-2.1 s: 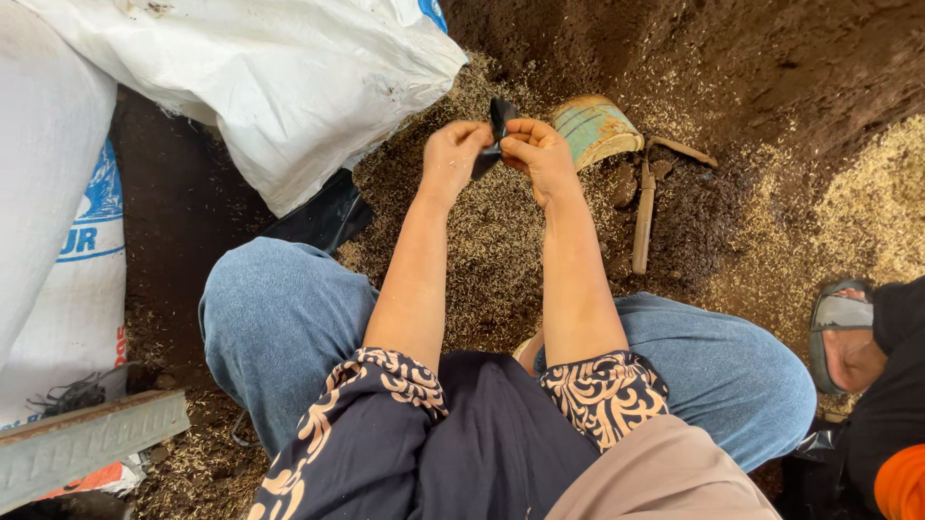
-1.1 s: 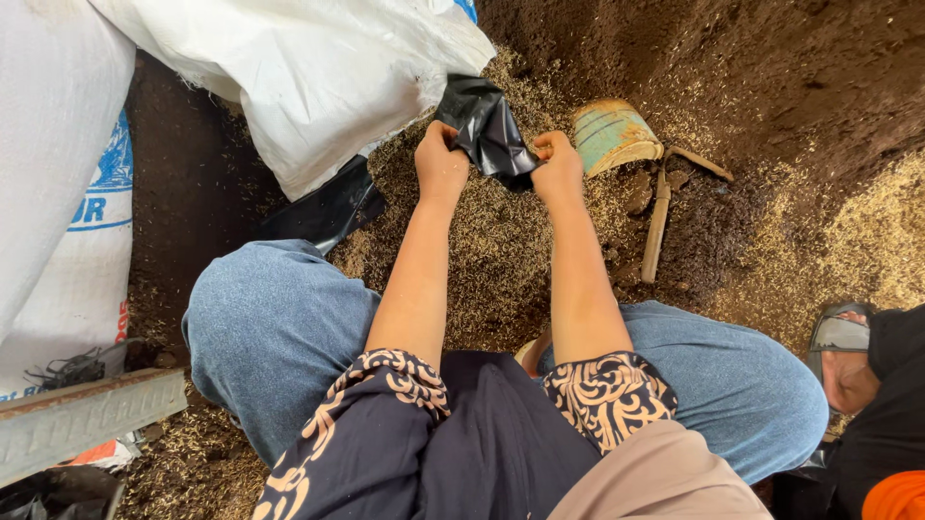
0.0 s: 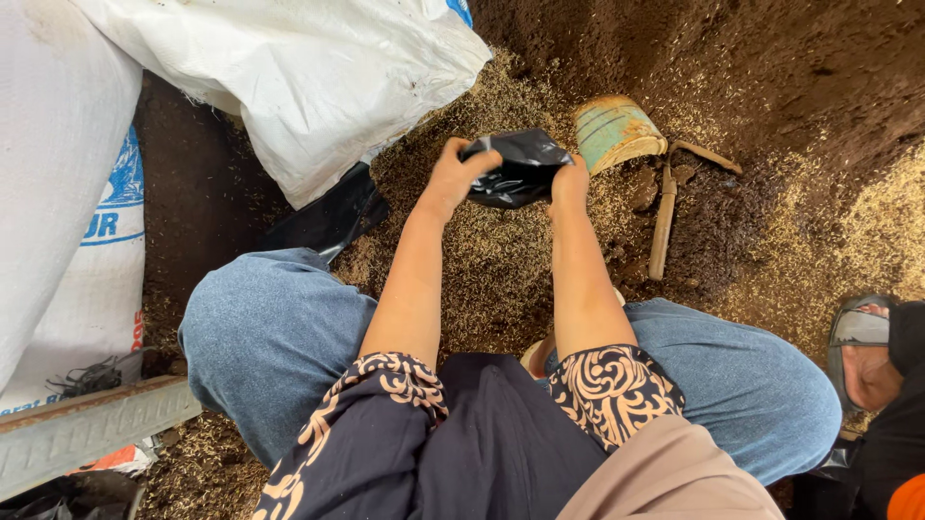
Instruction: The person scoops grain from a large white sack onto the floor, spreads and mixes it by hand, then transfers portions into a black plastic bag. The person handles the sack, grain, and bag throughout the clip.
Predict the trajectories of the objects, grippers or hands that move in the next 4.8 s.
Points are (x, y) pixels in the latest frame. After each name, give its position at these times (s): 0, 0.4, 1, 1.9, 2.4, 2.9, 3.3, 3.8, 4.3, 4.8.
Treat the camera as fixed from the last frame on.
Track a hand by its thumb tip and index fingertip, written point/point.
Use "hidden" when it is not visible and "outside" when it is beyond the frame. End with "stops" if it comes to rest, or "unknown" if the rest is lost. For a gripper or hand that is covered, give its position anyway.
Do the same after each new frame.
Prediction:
black plastic bag: (516, 168) (489, 165) (496, 185) (499, 188) (494, 183) (498, 173) (475, 138) stops
worn green and yellow plastic scoop: (617, 133) (617, 133) (617, 133) (617, 133) (617, 133) (617, 133) (617, 133) (618, 140) (602, 141) (524, 230)
left hand: (489, 157)/(475, 148) (448, 164)/(439, 154) (440, 190)/(433, 174) (461, 188)/(461, 170) (447, 181)/(441, 169) (454, 158)/(450, 152) (440, 127)/(408, 129) (396, 183)/(418, 175) (425, 194)/(410, 198) (426, 190)/(419, 193)
right hand: (560, 165)/(556, 152) (526, 171)/(538, 164) (549, 193)/(553, 178) (501, 206)/(495, 180) (500, 204)/(511, 176) (497, 197)/(494, 172) (620, 135)/(610, 129) (615, 148)/(649, 176) (635, 120)/(638, 137) (529, 205)/(546, 212)

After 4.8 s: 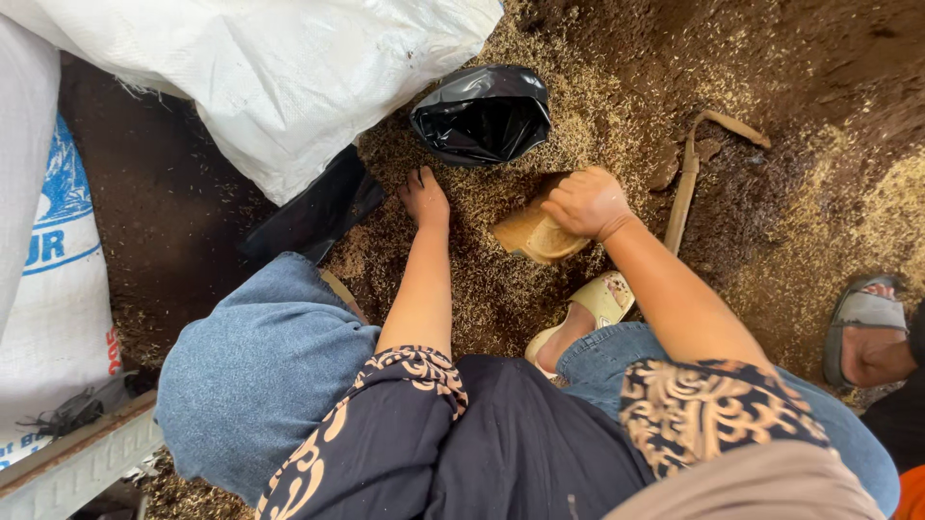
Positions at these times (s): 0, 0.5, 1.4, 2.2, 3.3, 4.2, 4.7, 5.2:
black plastic bag: (481, 116) (481, 116) (481, 116) (498, 97) (483, 104) (478, 118) (482, 108) (460, 95)
worn green and yellow plastic scoop: (541, 227) (568, 217) (549, 210) (606, 164) (580, 71) (540, 222) (596, 180) (502, 90)
left hand: (422, 168)/(412, 168) (448, 153)/(418, 143) (527, 185)/(526, 167) (474, 137)/(468, 137) (475, 153)/(432, 149) (487, 196)/(454, 192) (497, 159)/(479, 141) (456, 135)/(451, 117)
right hand: (548, 199)/(566, 204) (581, 197)/(637, 192) (555, 196)/(593, 176) (630, 153)/(619, 155) (587, 67)/outside (555, 212)/(586, 189) (621, 172)/(622, 171) (485, 79)/(554, 46)

